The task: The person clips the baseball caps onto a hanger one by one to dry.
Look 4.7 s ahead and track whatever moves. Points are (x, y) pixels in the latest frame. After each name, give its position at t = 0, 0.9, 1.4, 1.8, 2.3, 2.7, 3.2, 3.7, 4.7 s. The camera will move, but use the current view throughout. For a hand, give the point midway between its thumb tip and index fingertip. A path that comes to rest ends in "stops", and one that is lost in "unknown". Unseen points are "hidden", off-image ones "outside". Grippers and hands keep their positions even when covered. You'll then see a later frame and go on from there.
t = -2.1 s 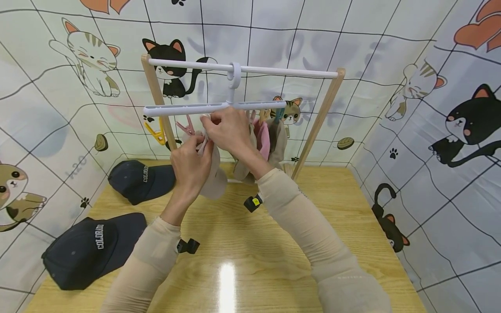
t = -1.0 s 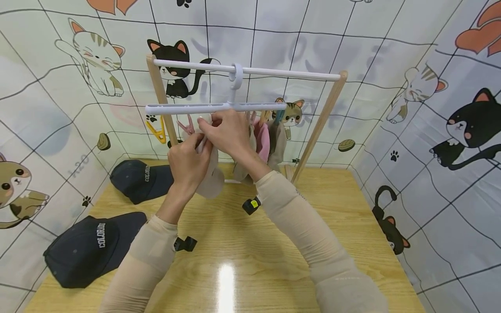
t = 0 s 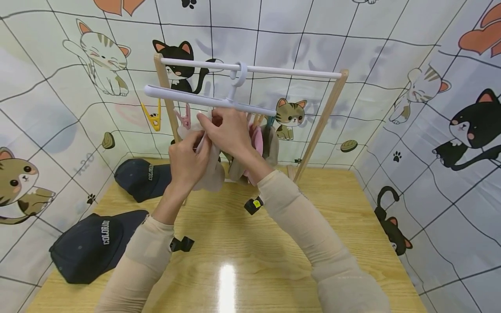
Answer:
navy Colorado baseball cap: (97, 244) (97, 244) (97, 244) (97, 244) (97, 244) (97, 244) (97, 244) (111, 237) (124, 231)
left hand: (211, 134) (208, 145) (193, 160) (175, 177) (145, 193) (117, 202) (75, 218) (62, 231) (79, 224)
right hand: (210, 123) (214, 123) (220, 128) (221, 131) (213, 135) (202, 135) (193, 128) (192, 121) (183, 118)

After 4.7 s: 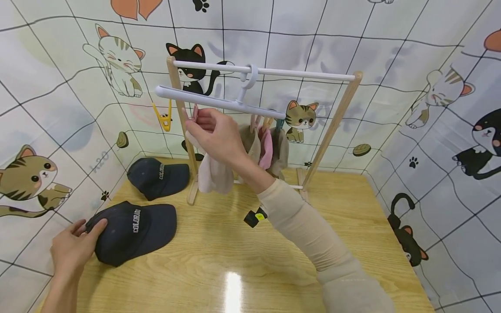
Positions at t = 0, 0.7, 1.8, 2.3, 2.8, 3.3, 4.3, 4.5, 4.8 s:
navy Colorado baseball cap: (132, 231) (152, 224) (168, 213) (183, 198) (187, 187) (195, 179) (204, 180) stops
left hand: (93, 220) (119, 205) (159, 184) (176, 170) (180, 157) (189, 148) (206, 150) stops
right hand: (193, 120) (191, 119) (190, 109) (193, 112) (194, 118) (195, 121) (198, 126) stops

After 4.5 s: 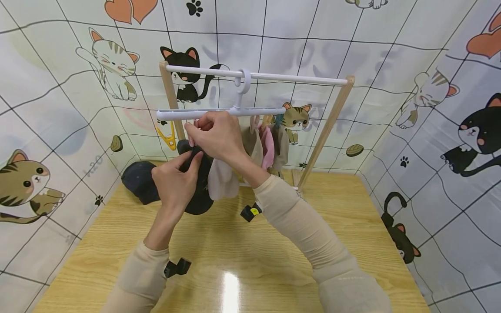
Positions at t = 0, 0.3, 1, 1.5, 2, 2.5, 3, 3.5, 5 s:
navy Colorado baseball cap: (140, 181) (140, 181) (140, 181) (140, 181) (140, 181) (140, 181) (140, 181) (140, 181) (155, 179)
left hand: (201, 153) (202, 153) (203, 150) (202, 147) (202, 148) (204, 154) (184, 165) (150, 174) (131, 181)
right hand: (194, 129) (195, 128) (195, 130) (196, 132) (195, 132) (198, 132) (200, 134) stops

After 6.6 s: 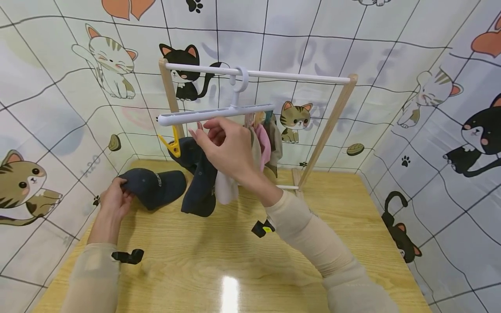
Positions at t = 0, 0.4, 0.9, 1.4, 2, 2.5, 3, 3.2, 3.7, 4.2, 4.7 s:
navy Colorado baseball cap: (153, 187) (145, 191) (136, 193) (133, 193) (135, 190) (138, 189) (144, 188) (150, 188) (162, 188) (168, 190) (171, 193)
left hand: (130, 176) (123, 174) (121, 173) (123, 170) (127, 165) (135, 160) (142, 158) (147, 157) (157, 159) (164, 163) (174, 168)
right hand: (202, 132) (185, 135) (167, 134) (158, 123) (153, 125) (153, 129) (156, 131) (158, 137) (163, 144) (168, 147) (176, 149)

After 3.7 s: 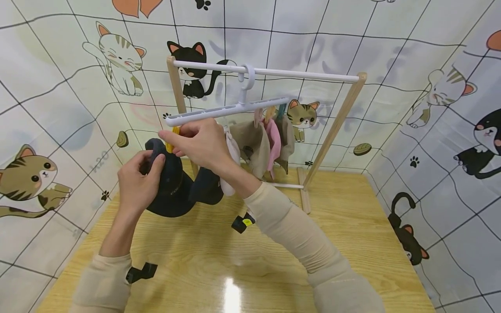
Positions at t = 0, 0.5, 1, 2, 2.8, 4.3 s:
navy Colorado baseball cap: (170, 183) (178, 186) (184, 190) (192, 195) (193, 195) (188, 186)
left hand: (163, 155) (170, 159) (180, 164) (190, 166) (192, 166) (185, 157)
right hand: (170, 140) (175, 143) (182, 146) (189, 144) (193, 144) (210, 154)

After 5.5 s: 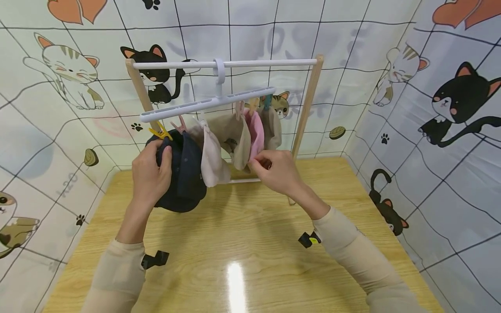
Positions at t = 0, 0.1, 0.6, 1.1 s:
navy Colorado baseball cap: (171, 177) (172, 176) (186, 171) hidden
white hanger with colored clips: (213, 103) (215, 101) (229, 99) hidden
bright pink baseball cap: (256, 136) (258, 136) (268, 133) hidden
left hand: (169, 146) (171, 145) (187, 140) unknown
right hand: (255, 164) (258, 164) (271, 170) unknown

